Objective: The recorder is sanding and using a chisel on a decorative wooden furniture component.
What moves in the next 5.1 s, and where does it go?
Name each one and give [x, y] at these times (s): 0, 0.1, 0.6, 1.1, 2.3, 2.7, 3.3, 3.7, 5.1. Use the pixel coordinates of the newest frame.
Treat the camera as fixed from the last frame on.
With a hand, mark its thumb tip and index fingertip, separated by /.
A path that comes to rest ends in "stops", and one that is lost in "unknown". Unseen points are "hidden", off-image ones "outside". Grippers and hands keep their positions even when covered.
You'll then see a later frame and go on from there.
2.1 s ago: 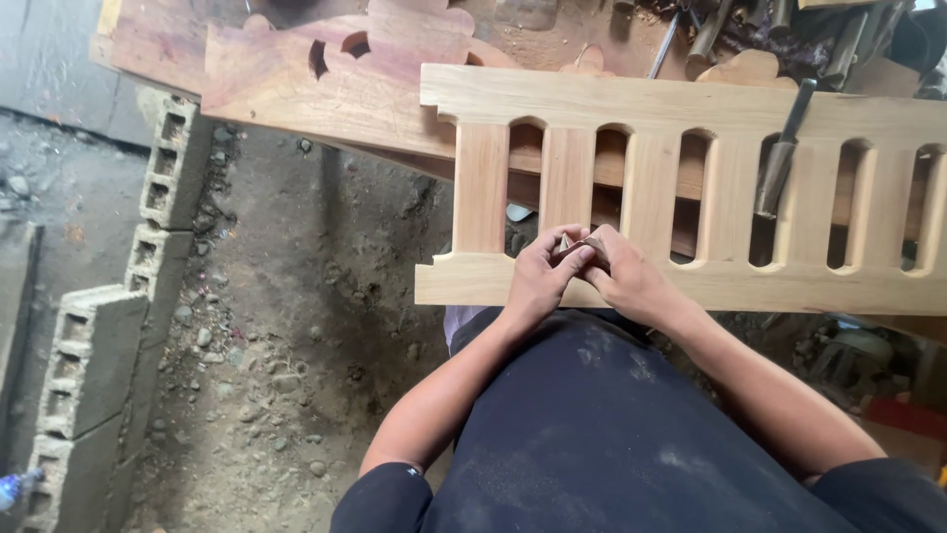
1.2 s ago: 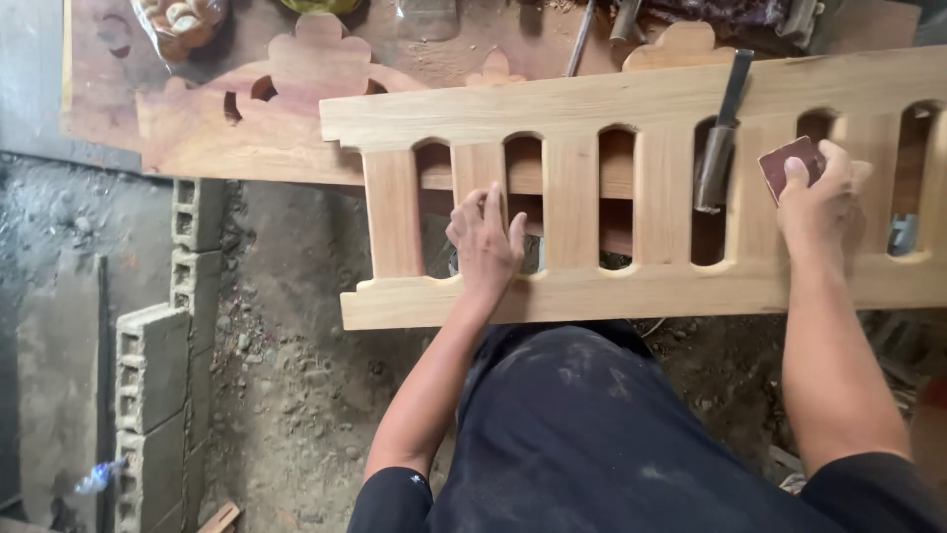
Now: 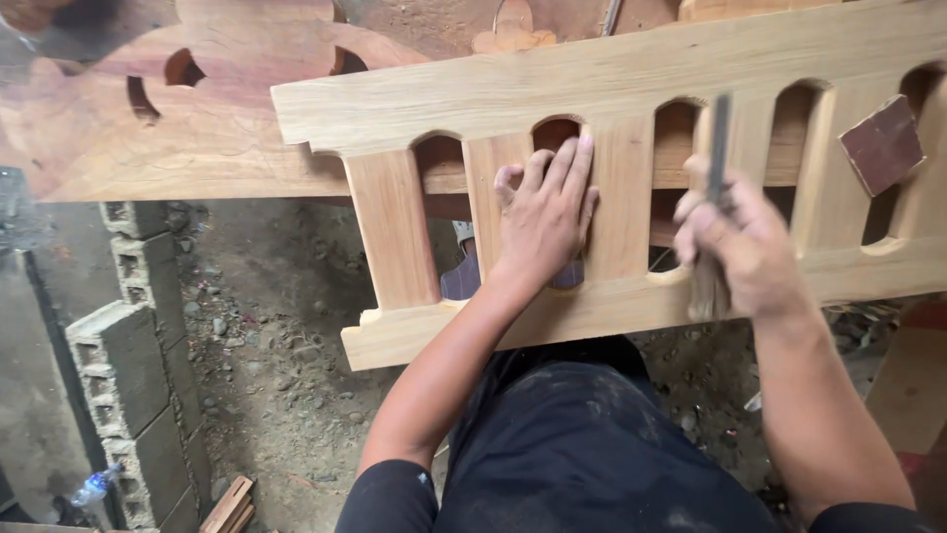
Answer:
wooden-handled flat chisel: [713, 210] [665, 235] [625, 245] [621, 242] [608, 222] [613, 217] [647, 218] [637, 196] [638, 181]
left hand: [593, 190]/[582, 134] [583, 196]/[571, 147] [541, 170]/[509, 116] [546, 201]/[539, 163] [537, 209]/[553, 152] [534, 209]/[552, 156] [572, 186]/[541, 155] [582, 198]/[561, 159] [571, 195]/[548, 154]
right hand: [698, 209]/[689, 167] [662, 215]/[632, 194] [618, 251]/[608, 207] [613, 257]/[611, 194] [587, 243]/[594, 179] [600, 241]/[595, 173] [629, 238]/[610, 170] [616, 214]/[602, 147] [613, 206]/[590, 142]

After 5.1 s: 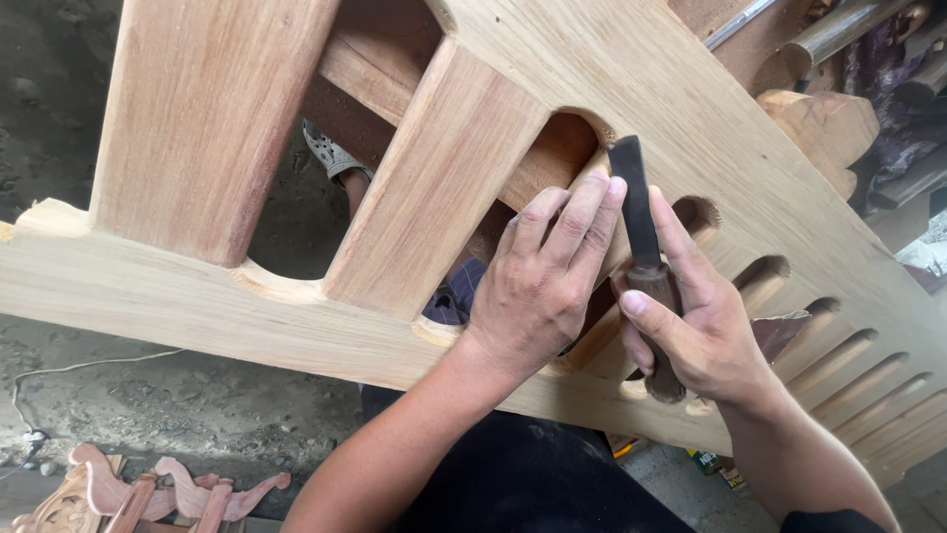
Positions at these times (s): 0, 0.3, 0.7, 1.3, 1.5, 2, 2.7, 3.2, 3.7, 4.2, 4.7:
wooden-handled flat chisel: [647, 269] [642, 259] [642, 308] [623, 304] [624, 301] [638, 285] [623, 306] [605, 293] [605, 292] [615, 286] [634, 301]
left hand: [591, 251]/[611, 177] [580, 239]/[591, 171] [586, 244]/[604, 190] [609, 270]/[617, 197] [599, 269]/[614, 194] [594, 268]/[609, 187] [603, 273]/[621, 197] [587, 265]/[610, 181] [585, 264]/[609, 182] [582, 253]/[607, 179] [587, 254]/[619, 192]
right hand: [629, 301]/[650, 192] [627, 299]/[637, 191] [626, 338]/[651, 233] [605, 319]/[655, 219] [599, 318]/[656, 215] [608, 315]/[662, 207] [608, 331]/[659, 226] [579, 307]/[647, 208] [579, 308]/[647, 209] [582, 311]/[650, 207] [630, 324]/[650, 220]

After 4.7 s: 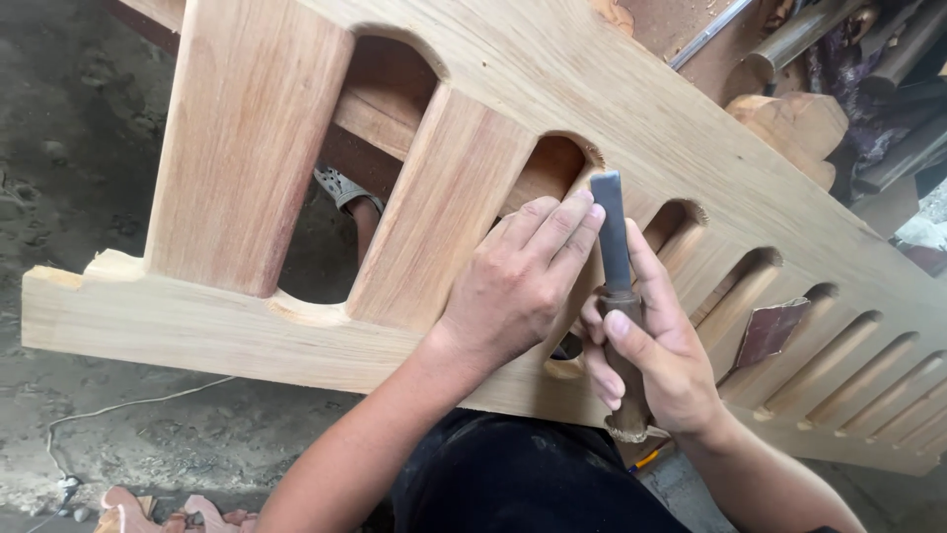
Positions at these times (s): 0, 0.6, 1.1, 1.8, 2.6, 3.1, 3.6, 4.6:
reddish-brown sandpaper piece: [771, 333] [771, 333] [771, 333] [771, 333] [771, 333] [771, 333] [771, 333] [763, 373]
wooden-handled flat chisel: [618, 299] [624, 292] [630, 281] [622, 295] [613, 298] [614, 291] [925, 102] [866, 71]
left hand: [570, 260]/[591, 202] [577, 258]/[596, 191] [573, 250]/[593, 188] [535, 233]/[542, 181] [567, 265]/[582, 195] [548, 246]/[566, 199] [532, 357]/[531, 301] [489, 391]/[510, 360]
right hand: [616, 320]/[626, 224] [619, 312]/[632, 214] [619, 310]/[631, 208] [611, 332]/[605, 226] [602, 320]/[621, 217] [592, 331]/[598, 230] [906, 117]/[928, 89] [794, 370]/[807, 359]

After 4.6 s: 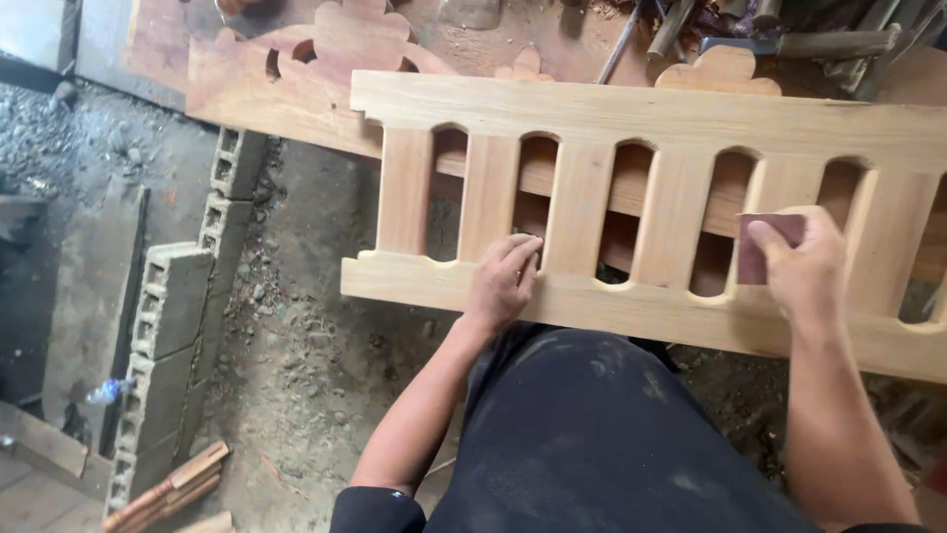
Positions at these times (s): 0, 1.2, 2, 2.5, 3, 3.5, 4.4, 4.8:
reddish-brown sandpaper piece: [767, 247] [565, 165] [571, 183] [565, 164] [567, 178] [570, 174] [567, 189] [572, 218]
left hand: [533, 257]/[537, 240] [416, 102]/[402, 78] [413, 94]/[400, 73] [413, 93]/[399, 71] [409, 89]/[396, 64] [409, 92]/[397, 68] [403, 78]/[393, 64] [405, 81]/[395, 62]
right hand: [755, 226]/[772, 219] [537, 132]/[555, 134] [543, 151]/[564, 149] [542, 128]/[550, 129] [547, 136]/[569, 141] [544, 136]/[564, 138] [547, 144]/[568, 146] [549, 173]/[570, 176]

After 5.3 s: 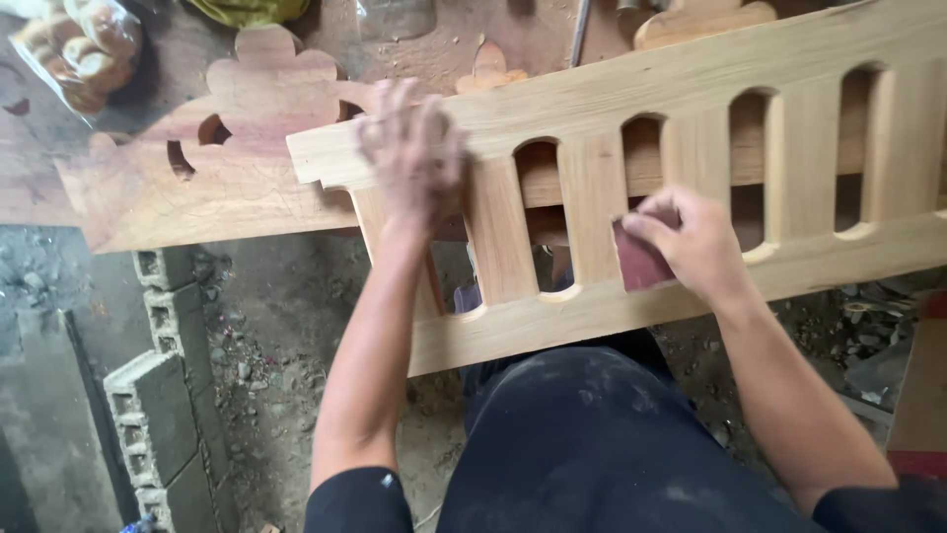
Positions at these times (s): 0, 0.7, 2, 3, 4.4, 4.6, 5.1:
reddish-brown sandpaper piece: [642, 252] [708, 223] [699, 242] stops
wooden-handled flat chisel: outside outside hidden [596, 234] [602, 237] [606, 234] [599, 229]
left hand: [461, 124]/[442, 101] [574, 139]/[528, 67] [565, 163]/[511, 90] [531, 228]/[547, 178] [522, 217]/[516, 173] [523, 219]/[523, 173] [526, 223]/[535, 172]
right hand: [630, 221]/[638, 220] [704, 209]/[724, 182] unknown

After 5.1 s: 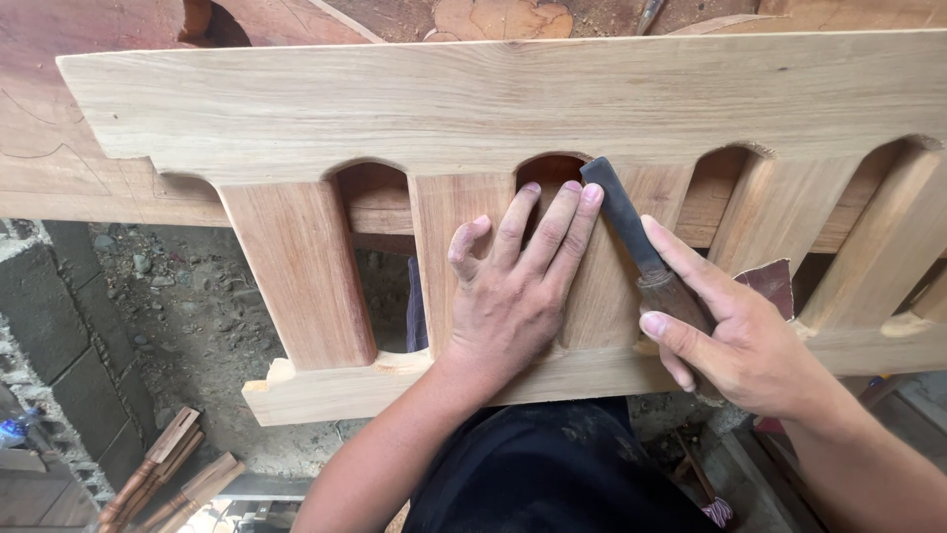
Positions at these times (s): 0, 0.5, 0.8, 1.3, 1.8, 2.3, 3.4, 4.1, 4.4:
wooden-handled flat chisel: [654, 277] [656, 273] [654, 277] [632, 292] [645, 281] [644, 277] [634, 297] [651, 283] [653, 300]
left hand: [551, 255]/[585, 187] [548, 253]/[583, 186] [549, 257]/[578, 190] [547, 260]/[582, 191] [550, 253]/[581, 187] [536, 258]/[552, 191] [560, 267]/[589, 199] [560, 263]/[582, 199] [565, 265]/[598, 205]
right hand: [649, 328]/[639, 226] [654, 324]/[641, 224] [649, 327]/[639, 224] [615, 348]/[630, 239] [636, 334]/[637, 231] [642, 326]/[629, 223] [613, 357]/[643, 245] [651, 337]/[651, 229] [643, 362]/[649, 255]

